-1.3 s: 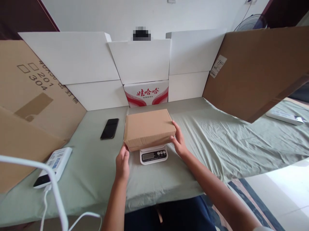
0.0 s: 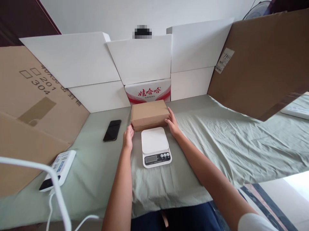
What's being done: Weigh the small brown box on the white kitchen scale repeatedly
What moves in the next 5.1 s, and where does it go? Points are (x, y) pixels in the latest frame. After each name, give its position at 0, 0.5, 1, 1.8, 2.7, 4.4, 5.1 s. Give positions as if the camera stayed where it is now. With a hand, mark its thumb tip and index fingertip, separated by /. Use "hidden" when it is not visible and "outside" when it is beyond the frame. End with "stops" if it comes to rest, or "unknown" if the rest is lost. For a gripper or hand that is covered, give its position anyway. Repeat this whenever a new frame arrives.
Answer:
small brown cardboard box: (150, 115) (149, 111) (152, 129) (151, 128) (149, 113) (150, 111) (152, 130)
left hand: (127, 124)/(132, 122) (127, 132)/(129, 124) (128, 158)/(129, 144) (124, 155)/(129, 143) (129, 122)/(133, 121) (130, 129)/(131, 122) (130, 156)/(129, 142)
right hand: (164, 119)/(167, 107) (166, 126)/(171, 109) (172, 142)/(177, 124) (174, 139)/(176, 122) (164, 117)/(165, 107) (166, 123)/(172, 108) (172, 144)/(176, 126)

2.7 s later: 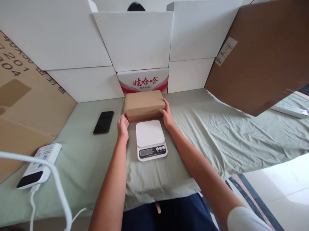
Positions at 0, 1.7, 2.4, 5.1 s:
small brown cardboard box: (144, 105) (146, 103) (148, 123) (147, 106)
left hand: (122, 114)/(127, 113) (124, 121)/(125, 114) (123, 150)/(123, 135) (130, 117)/(131, 114)
right hand: (160, 110)/(162, 99) (163, 115)/(170, 100) (169, 138)/(174, 119) (160, 113)/(164, 101)

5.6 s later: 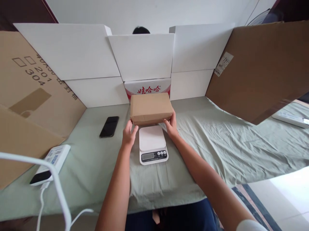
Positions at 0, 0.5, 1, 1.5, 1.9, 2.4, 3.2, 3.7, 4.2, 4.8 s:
small brown cardboard box: (151, 108) (152, 124) (151, 127) (152, 127) (152, 127) (152, 127) (152, 107) (150, 112) (149, 112) (149, 115)
left hand: (137, 125)/(135, 118) (133, 154)/(127, 140) (132, 153)/(128, 139) (133, 154)/(129, 140) (133, 153)/(128, 139) (131, 153)/(126, 139) (136, 123)/(134, 115) (129, 122)/(122, 115) (135, 122)/(136, 121) (136, 137)/(132, 129)
right hand: (164, 119)/(170, 107) (170, 140)/(174, 124) (170, 140)/(173, 126) (171, 139)/(175, 125) (171, 138)/(175, 125) (173, 137)/(177, 124) (166, 116)/(172, 104) (164, 118)/(169, 107) (162, 120)/(165, 108) (168, 129)/(171, 116)

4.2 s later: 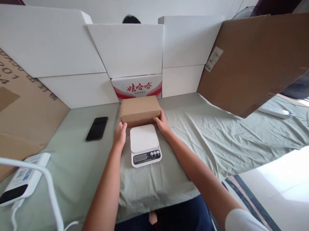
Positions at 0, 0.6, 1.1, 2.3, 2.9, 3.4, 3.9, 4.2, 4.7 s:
small brown cardboard box: (140, 111) (140, 114) (143, 128) (144, 126) (139, 112) stops
left hand: (126, 122)/(127, 121) (126, 139)/(122, 130) (128, 155)/(122, 140) (126, 154)/(120, 140) (118, 123)/(123, 123) (119, 123)/(124, 120) stops
right hand: (154, 118)/(157, 106) (160, 128)/(164, 113) (165, 138)/(167, 124) (165, 138)/(168, 122) (155, 120)/(159, 109) (156, 117)/(158, 109) stops

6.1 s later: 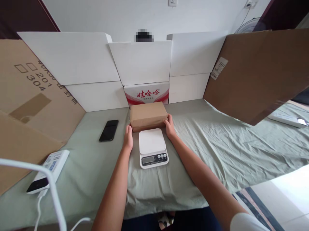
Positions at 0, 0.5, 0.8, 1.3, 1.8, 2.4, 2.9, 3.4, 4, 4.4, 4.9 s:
small brown cardboard box: (148, 116) (148, 116) (148, 116) (148, 113) (151, 127) (150, 128) (150, 129) (151, 129) (150, 128) (151, 121) (148, 113)
right hand: (164, 121)/(165, 115) (164, 120)/(164, 115) (163, 121)/(164, 114) (161, 123)/(168, 110) (168, 138)/(175, 121) (167, 138)/(173, 122) (168, 137)/(173, 122) (170, 137)/(174, 121) (172, 135)/(174, 121) (172, 128)/(174, 115) (160, 118)/(164, 108)

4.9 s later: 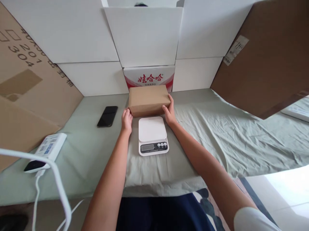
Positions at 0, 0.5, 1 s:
left hand: (128, 109)/(132, 108) (115, 108)/(122, 103) (125, 108)/(132, 106)
right hand: (163, 105)/(167, 95) (172, 105)/(175, 98) (165, 108)/(168, 98)

